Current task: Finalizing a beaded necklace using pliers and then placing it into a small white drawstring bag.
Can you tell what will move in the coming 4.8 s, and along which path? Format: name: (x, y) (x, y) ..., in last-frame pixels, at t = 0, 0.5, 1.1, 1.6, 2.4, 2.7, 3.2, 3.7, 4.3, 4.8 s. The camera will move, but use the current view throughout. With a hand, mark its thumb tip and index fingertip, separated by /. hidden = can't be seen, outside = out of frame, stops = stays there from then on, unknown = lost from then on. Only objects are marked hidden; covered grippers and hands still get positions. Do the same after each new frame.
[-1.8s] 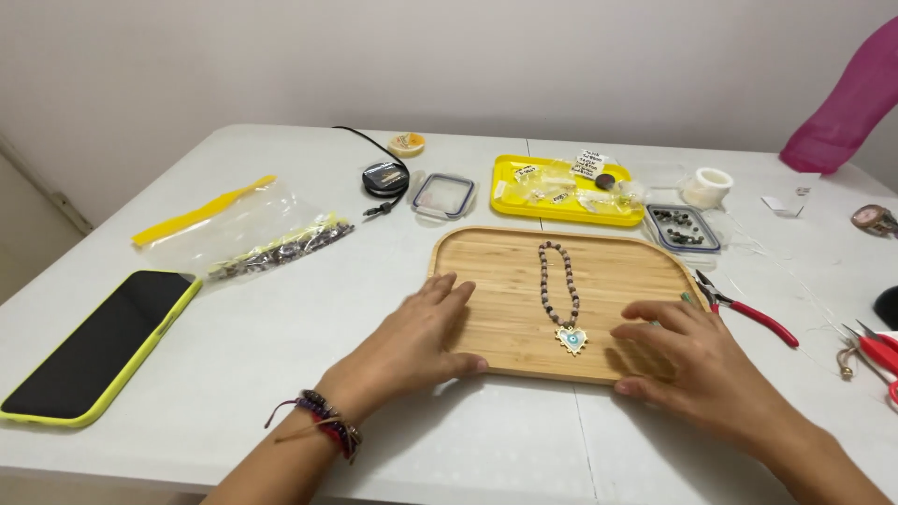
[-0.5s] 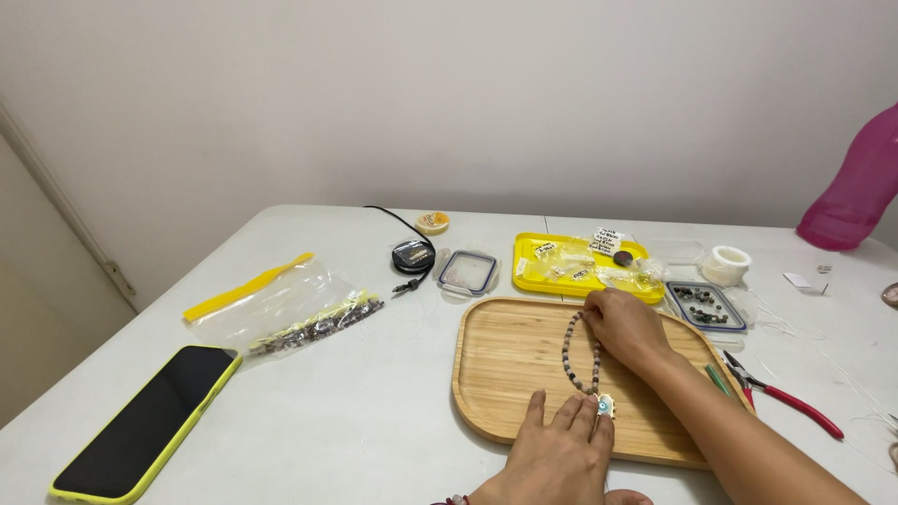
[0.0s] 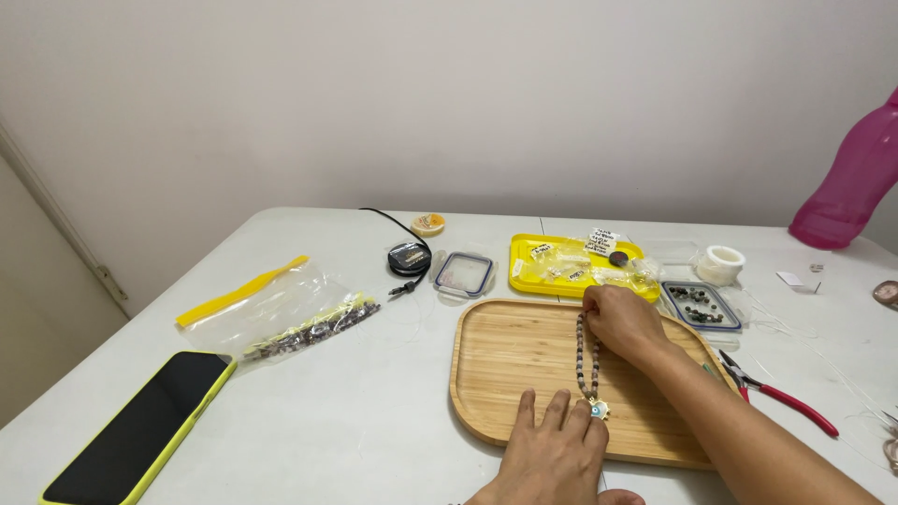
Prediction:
beaded necklace with heart pendant: (589, 368) (585, 365) (586, 370) (585, 368) (611, 328) (573, 311) (570, 350) (556, 364) (523, 323) (532, 351)
left hand: (637, 499)/(594, 418) (637, 501)/(616, 410) (565, 387)/(569, 375) (573, 350)/(550, 350) (585, 326)/(587, 327) (532, 282)/(533, 294) (561, 312)/(557, 312) (572, 309)/(571, 332) (474, 266)/(495, 260) (570, 298)/(573, 329)
right hand: (595, 311)/(586, 316) (584, 308)/(579, 311) (648, 380)/(599, 367) (589, 345)/(596, 350) (651, 288)/(646, 263) (622, 300)/(618, 286) (601, 308)/(597, 293) (558, 343)/(539, 331) (564, 356)/(545, 343) (559, 359)/(548, 287)

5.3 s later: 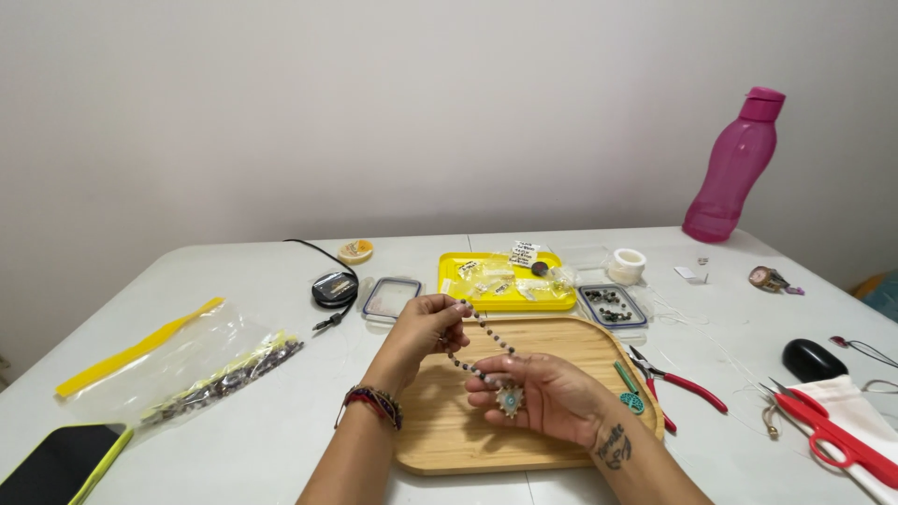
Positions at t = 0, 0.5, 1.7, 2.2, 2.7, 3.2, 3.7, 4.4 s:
beaded necklace with heart pendant: (487, 359) (494, 350) (493, 376) (493, 376) (493, 376) (493, 376) (493, 376) (498, 380)
small white drawstring bag: (849, 422) (849, 422) (849, 422) (728, 429) (668, 432) (558, 494) (524, 500) (527, 487)
red thread snips: (828, 432) (828, 432) (828, 432) (801, 417) (771, 401) stops
left hand: (470, 309)/(466, 319) (494, 282)/(490, 292) unknown
right hand: (500, 364)/(477, 371) (503, 399)/(499, 379) unknown

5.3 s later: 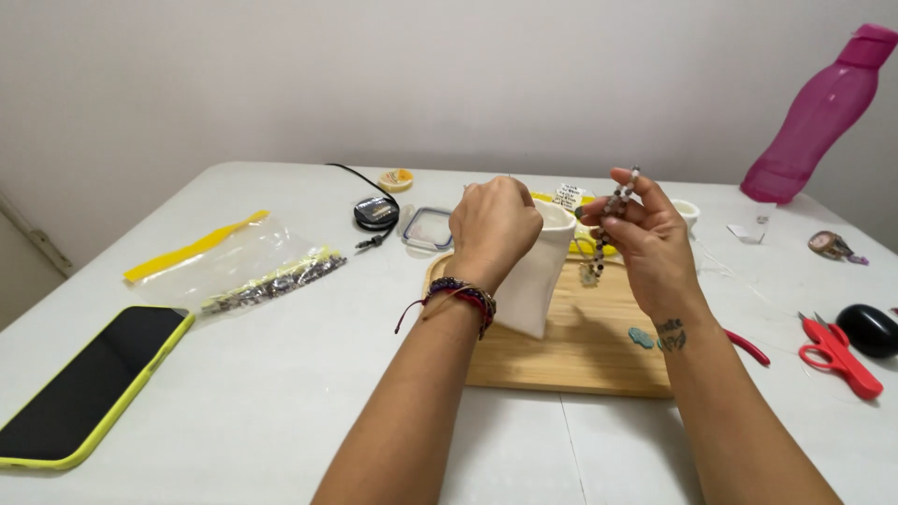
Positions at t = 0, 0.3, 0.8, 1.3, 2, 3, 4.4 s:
beaded necklace with heart pendant: (608, 229) (619, 229) (586, 90) (548, 182) hidden hidden hidden
left hand: (523, 213)/(529, 216) (522, 227)/(528, 220) (520, 228)/(543, 224) (530, 228)/(540, 213) (520, 222)/(526, 205) (494, 228)/(500, 235) (475, 219)/(481, 219)
right hand: (607, 222)/(614, 173) (619, 215)/(620, 165) (581, 81)/(591, 18) (543, 175)/(540, 157) (547, 254)/(556, 194) (582, 223)/(572, 236) (504, 221)/(503, 237)

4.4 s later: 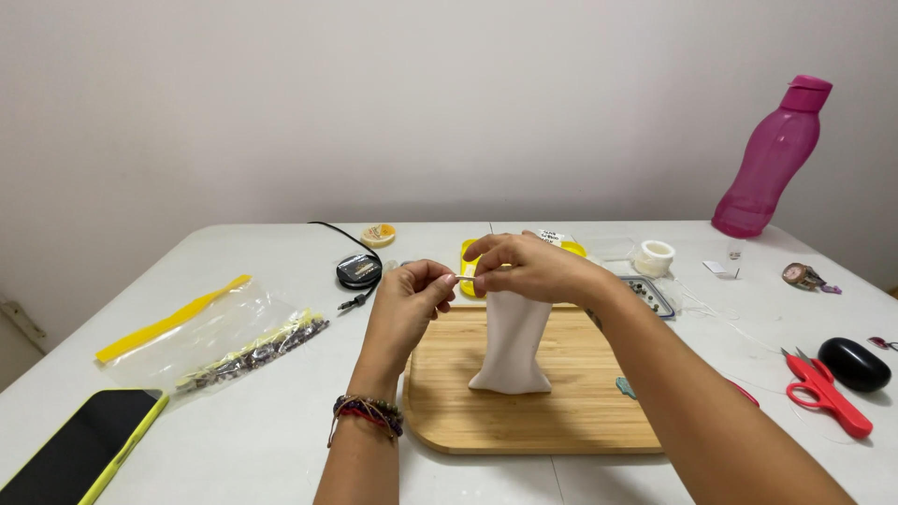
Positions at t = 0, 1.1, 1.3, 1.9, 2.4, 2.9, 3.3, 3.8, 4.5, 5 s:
small white drawstring bag: (514, 337) (518, 349) (513, 345) (507, 356) (506, 360) (503, 356) (502, 346) (504, 348) (512, 355) (513, 356)
left hand: (451, 283)/(458, 282) (421, 280)/(420, 269) (472, 285)/(471, 276) (522, 308)/(521, 299) (504, 312)/(511, 315) (487, 306)/(497, 310) (493, 275)/(487, 291) (456, 321)/(476, 303) (473, 316)/(478, 315) (478, 321)/(481, 322)
right hand: (479, 285)/(479, 299) (546, 329)/(538, 293) (533, 317)/(550, 290) (524, 319)/(531, 299) (516, 310)/(514, 313) (536, 308)/(533, 286) (567, 280)/(556, 288) (583, 278)/(591, 291) (566, 313)/(574, 331) (557, 319)/(559, 319)

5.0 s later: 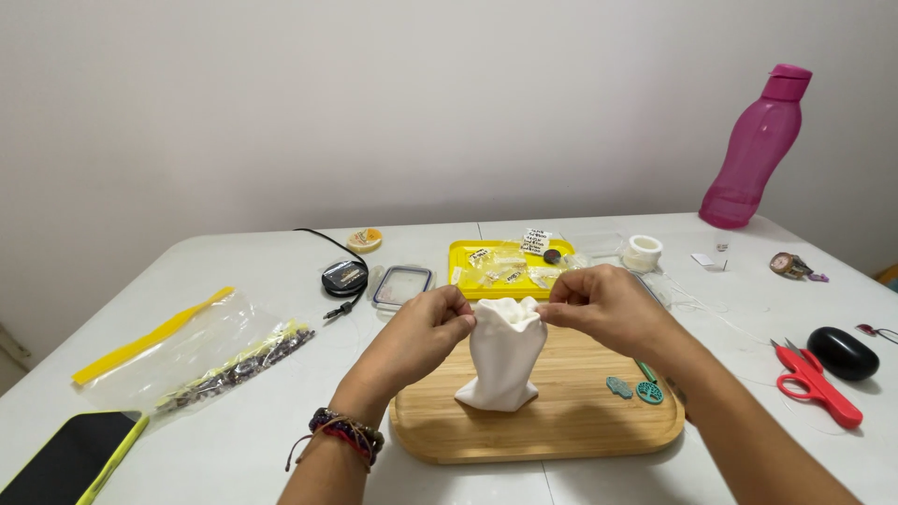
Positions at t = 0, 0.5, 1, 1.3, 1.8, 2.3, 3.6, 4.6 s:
small white drawstring bag: (502, 356) (505, 347) (541, 358) (576, 371) (558, 344) (535, 339) (544, 364) (517, 368)
left hand: (466, 322)/(469, 323) (489, 315)/(494, 311) (522, 319)/(536, 321) (559, 321)/(567, 317) (546, 294)/(552, 294) (516, 287)/(526, 286) (531, 321)/(535, 315) (513, 299)/(507, 305)
right hand: (545, 317)/(547, 317) (544, 323)/(521, 310) (549, 293)/(515, 295) (537, 278)/(518, 251) (559, 228)/(569, 211) (578, 307)/(564, 270) (563, 304)/(545, 293) (518, 392)/(516, 327)

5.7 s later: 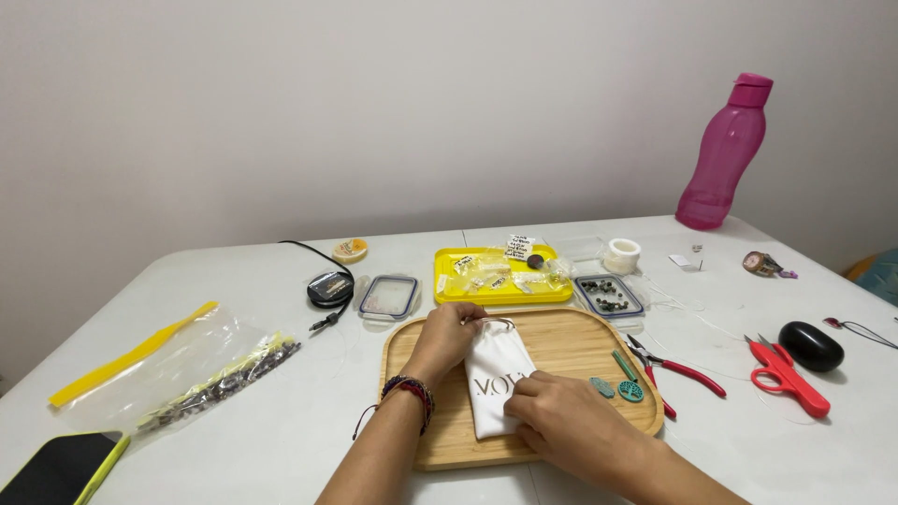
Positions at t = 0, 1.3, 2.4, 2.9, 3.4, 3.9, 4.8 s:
small white drawstring bag: (500, 377) (510, 366) (527, 348) (523, 351) (511, 356) (505, 351) (491, 350)
left hand: (480, 322)/(487, 317) (503, 296)/(508, 286) (472, 319)/(483, 317) (482, 315)/(485, 313) (497, 326)/(502, 317) (498, 327)/(500, 330) (483, 317)/(486, 317)
right hand: (527, 424)/(522, 423) (529, 327)/(535, 302) (584, 310)/(565, 298) (575, 310)/(555, 314) (532, 318)/(523, 312) (531, 329)/(517, 330) (519, 312)/(516, 317)

